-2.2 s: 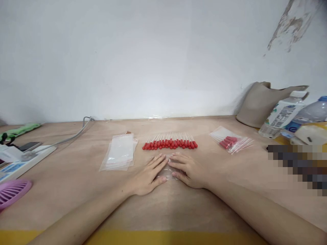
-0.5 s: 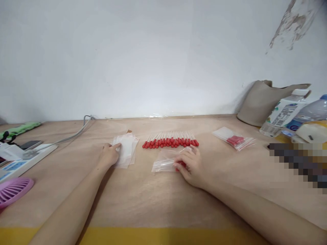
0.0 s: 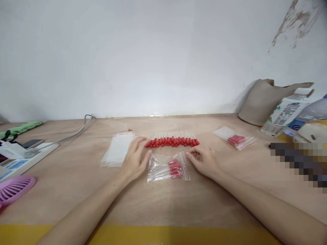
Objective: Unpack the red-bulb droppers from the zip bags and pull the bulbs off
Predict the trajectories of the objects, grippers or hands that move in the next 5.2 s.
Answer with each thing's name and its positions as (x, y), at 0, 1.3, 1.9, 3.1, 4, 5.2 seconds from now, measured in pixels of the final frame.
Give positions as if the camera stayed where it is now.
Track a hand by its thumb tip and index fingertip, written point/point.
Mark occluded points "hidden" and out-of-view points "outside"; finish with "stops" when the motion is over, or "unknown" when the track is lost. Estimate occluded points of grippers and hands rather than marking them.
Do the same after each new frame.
clear zip bag: (168, 168) (164, 166) (165, 163) (165, 161) (169, 165) (170, 166)
bunch of red-bulb droppers: (172, 164) hidden hidden hidden (173, 163) (184, 162)
left hand: (149, 151)/(150, 139) (177, 165)/(185, 163) (178, 165)/(179, 168) (176, 165)/(176, 165) (169, 177)/(174, 157) (171, 176)/(173, 157)
right hand: (187, 153)/(189, 156) (183, 166)/(181, 168) (185, 165)/(180, 167) (184, 166)/(183, 169) (179, 171)/(181, 166) (182, 171)/(182, 166)

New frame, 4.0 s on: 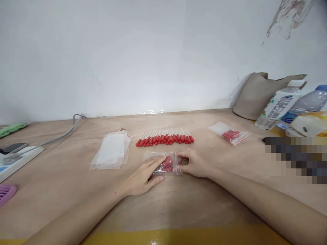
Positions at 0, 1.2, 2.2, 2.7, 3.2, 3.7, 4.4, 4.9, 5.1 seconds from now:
bunch of red-bulb droppers: (167, 162) (179, 161) (182, 133) (182, 136) hidden hidden hidden hidden hidden
right hand: (173, 170)/(176, 165) (176, 170)/(176, 164) (181, 131)/(177, 130) (175, 135)/(175, 133) (190, 123)/(187, 126) (188, 134)/(188, 131) (189, 129)/(192, 129) (179, 169)/(180, 168) (175, 177)/(176, 172)

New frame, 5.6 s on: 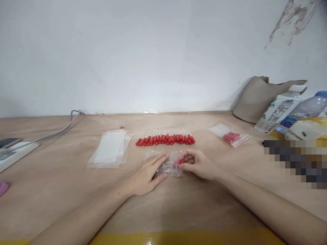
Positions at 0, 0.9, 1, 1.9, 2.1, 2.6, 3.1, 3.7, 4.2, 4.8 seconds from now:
clear zip bag: (165, 164) (163, 162) (162, 163) (161, 166) (161, 167) (151, 156) (114, 145) (109, 147) stops
clear zip bag: (228, 135) (228, 135) (228, 135) (228, 135) (228, 135) (227, 135) (175, 160) (168, 174) (164, 171) (155, 174)
bunch of red-bulb droppers: (178, 163) (179, 137) (175, 137) hidden hidden hidden hidden hidden hidden hidden
left hand: (166, 175)/(169, 156) (169, 184)/(177, 167) unknown
right hand: (179, 167)/(182, 163) (178, 130)/(172, 130) (174, 135)/(167, 134) (193, 158)/(187, 154) (220, 136)/(221, 134) (230, 133)/(230, 134) (191, 161)/(187, 161) (186, 159)/(189, 165) (183, 166)/(181, 166) (178, 170)/(175, 171)

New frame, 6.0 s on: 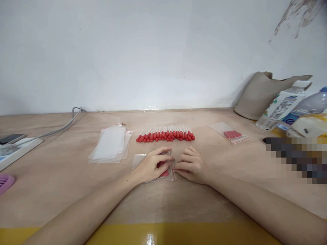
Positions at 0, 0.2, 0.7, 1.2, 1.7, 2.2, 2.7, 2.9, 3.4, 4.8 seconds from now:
clear zip bag: (154, 167) (154, 168) (155, 168) (154, 167) (159, 167) (160, 162) stops
bunch of red-bulb droppers: hidden hidden hidden hidden (162, 161) (165, 162) (166, 160) (167, 160) (175, 157) (151, 128)
left hand: (169, 163)/(176, 161) (168, 163)/(176, 162) (170, 166)/(172, 166) (162, 159)/(165, 161) (164, 169)/(168, 156) (163, 171)/(167, 152) (164, 170)/(168, 153) (164, 170)/(168, 154) (165, 172)/(168, 155) (128, 126)/(135, 125)
right hand: (176, 169)/(175, 169) (175, 169)/(174, 170) (177, 165)/(175, 168) (178, 167)/(178, 169) (175, 166)/(171, 165) (170, 156)/(166, 157) (170, 168)/(166, 158) (168, 167)/(166, 162) (176, 164)/(173, 156) (148, 125)/(145, 124)

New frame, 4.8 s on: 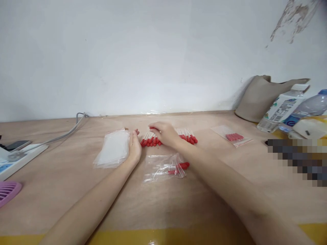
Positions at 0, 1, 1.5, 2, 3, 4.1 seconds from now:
red-bulb dropper: (182, 166) (180, 166) (185, 167) (193, 153) (172, 120) hidden
left hand: (132, 131)/(138, 129) (142, 136)/(142, 130) (169, 177)/(173, 160) (169, 176)/(173, 161) (150, 148)/(148, 136) (166, 168)/(169, 161)
right hand: (152, 130)/(148, 128) (185, 166)/(184, 161) (189, 172)/(185, 168) (195, 155)/(196, 151) (171, 122)/(166, 122) (183, 159)/(185, 159)

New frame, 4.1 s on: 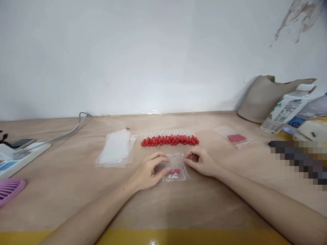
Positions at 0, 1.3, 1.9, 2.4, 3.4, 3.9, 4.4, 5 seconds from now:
clear zip bag: (168, 167) (164, 168) (164, 168) (164, 168) (164, 168) (168, 167) (164, 169) (152, 150)
pair of red-bulb droppers: (173, 172) (173, 131) hidden hidden hidden hidden hidden hidden
left hand: (167, 168)/(170, 161) (161, 152)/(163, 148) (154, 143)/(154, 138) (155, 136)/(154, 138) (156, 142)/(153, 136) (168, 175)/(173, 158) (161, 163)/(162, 160) (141, 145)/(137, 144)
right hand: (185, 159)/(186, 159) (171, 131)/(172, 131) (179, 141)/(180, 143) (194, 151)/(194, 152) (193, 152)/(193, 153) (185, 175)/(174, 161) (207, 143)/(205, 143) (235, 131)/(235, 134)

